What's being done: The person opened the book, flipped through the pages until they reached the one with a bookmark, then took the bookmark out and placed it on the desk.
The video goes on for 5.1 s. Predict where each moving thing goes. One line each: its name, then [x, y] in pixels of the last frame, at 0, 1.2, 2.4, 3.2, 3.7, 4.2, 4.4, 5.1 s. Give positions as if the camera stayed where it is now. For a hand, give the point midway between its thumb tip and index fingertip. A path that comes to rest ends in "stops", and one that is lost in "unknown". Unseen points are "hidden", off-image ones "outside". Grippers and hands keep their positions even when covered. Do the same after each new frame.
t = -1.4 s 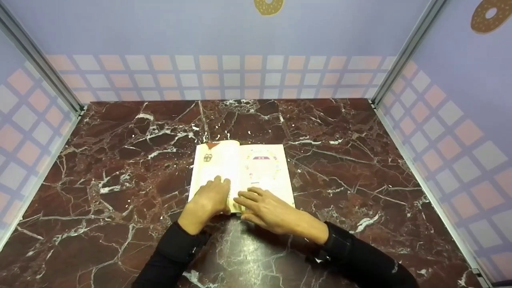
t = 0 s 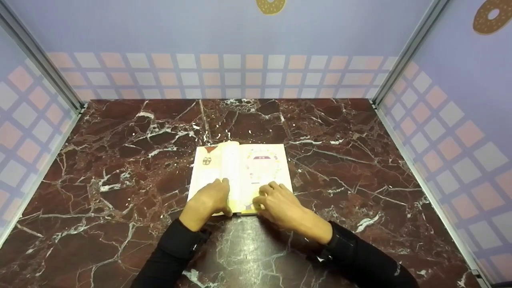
right hand: [254, 206] [291, 198] [287, 195] [283, 191] [277, 186] [280, 187] [277, 187] [272, 180]

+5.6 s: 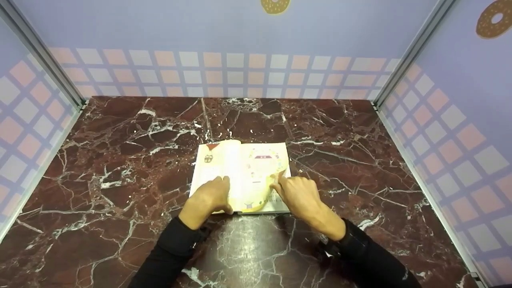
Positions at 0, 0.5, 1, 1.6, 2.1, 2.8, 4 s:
left hand: [225, 198] [226, 197] [224, 191] [224, 192] [223, 192] [221, 187] [210, 171]
right hand: [276, 184] [279, 185] [273, 180] [260, 174] [253, 180] [246, 186] [240, 191]

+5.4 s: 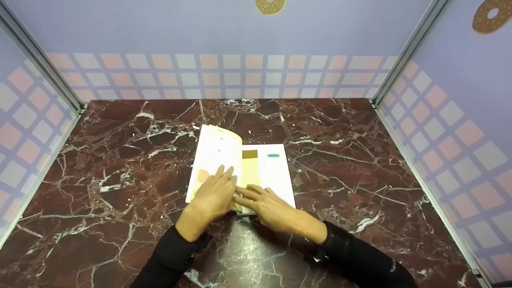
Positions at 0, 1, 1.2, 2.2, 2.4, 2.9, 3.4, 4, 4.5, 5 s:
left hand: [231, 186] [229, 194] [228, 198] [223, 200] [221, 199] [218, 195] stops
right hand: [242, 199] [236, 203] [236, 206] [241, 197] [246, 189] [264, 170] [270, 166] [267, 170] [266, 171] [262, 175]

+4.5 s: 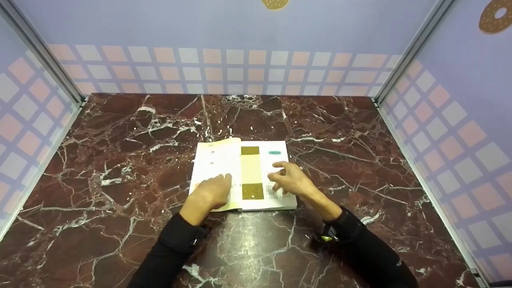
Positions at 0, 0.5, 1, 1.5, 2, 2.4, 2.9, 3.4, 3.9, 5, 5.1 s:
yellow bookmark with gold ends: [251, 171] [251, 171] [251, 172] [251, 171] [250, 171] [250, 170] [249, 168] [248, 164] [252, 158] [283, 141] [287, 139]
right hand: [267, 168] [264, 171] [261, 172] [254, 186] [252, 187] [251, 186] [254, 185] [256, 181] [261, 177] [294, 158] [297, 157]

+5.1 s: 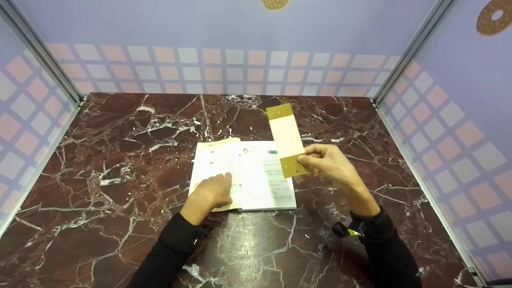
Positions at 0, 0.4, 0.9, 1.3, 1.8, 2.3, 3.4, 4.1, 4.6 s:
yellow bookmark with gold ends: [287, 139] [306, 136] [317, 138] [321, 144] [319, 156] [318, 161] [312, 169] stops
right hand: [297, 157] [315, 154] [327, 152] [329, 158] [327, 168] [326, 174] [318, 178] stops

